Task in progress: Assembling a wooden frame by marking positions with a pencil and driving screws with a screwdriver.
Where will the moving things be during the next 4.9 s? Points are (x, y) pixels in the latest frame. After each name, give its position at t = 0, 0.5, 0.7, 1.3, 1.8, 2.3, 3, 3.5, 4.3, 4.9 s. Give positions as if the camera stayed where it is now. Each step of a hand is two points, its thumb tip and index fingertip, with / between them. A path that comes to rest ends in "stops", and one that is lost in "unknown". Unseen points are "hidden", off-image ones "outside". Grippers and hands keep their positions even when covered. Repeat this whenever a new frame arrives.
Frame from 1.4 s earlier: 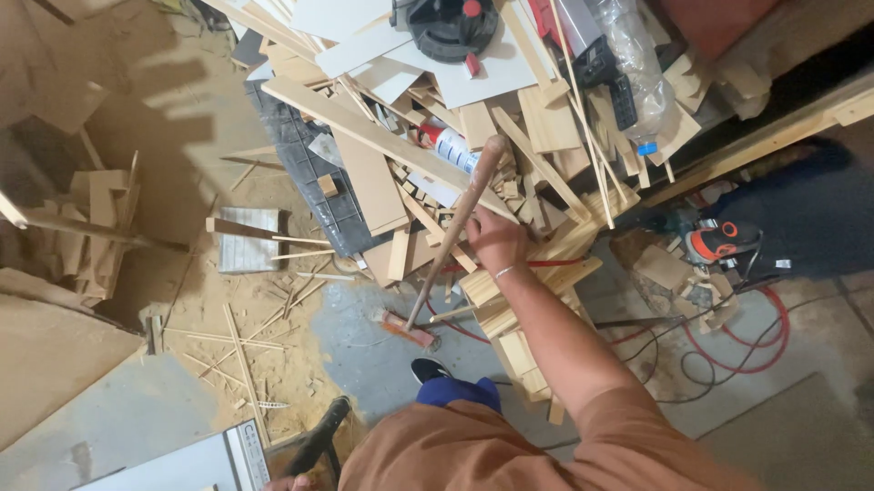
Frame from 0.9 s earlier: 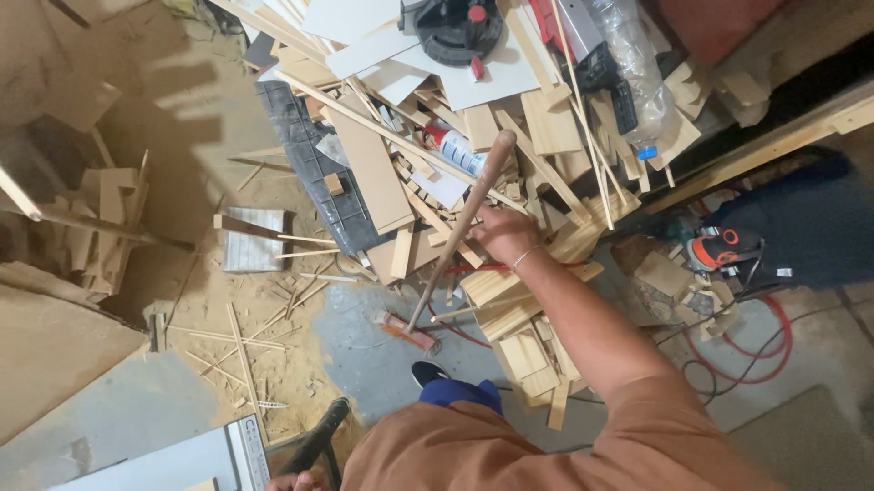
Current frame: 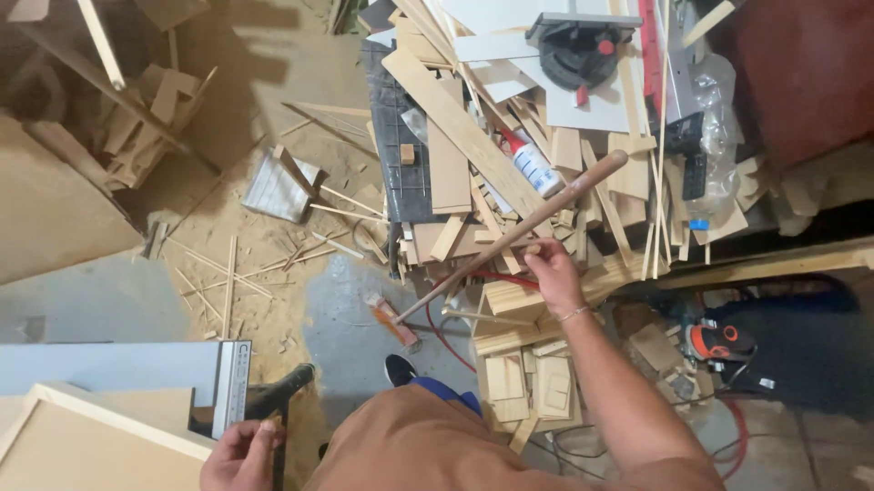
small wooden block: (535, 250) (463, 285) (362, 340) outside outside outside outside outside outside outside
left hand: (269, 424)/(274, 434) outside outside outside outside outside outside outside outside outside
right hand: (526, 257)/(529, 252) (455, 295)/(456, 282) (364, 349)/(361, 336) outside outside outside outside outside outside outside

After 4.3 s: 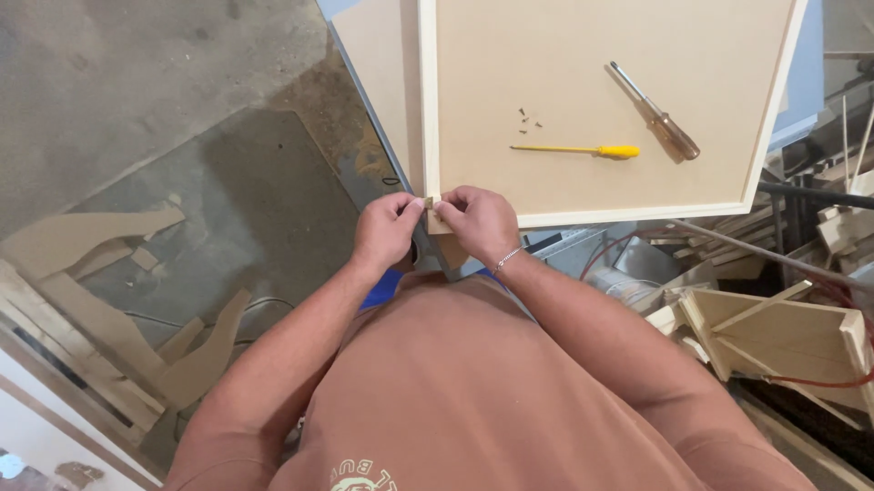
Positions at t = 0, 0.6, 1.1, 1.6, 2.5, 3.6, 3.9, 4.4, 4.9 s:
right hand: (438, 205)/(442, 206) (434, 220)/(438, 189) (437, 212)/(441, 193) (438, 206)/(443, 205) stops

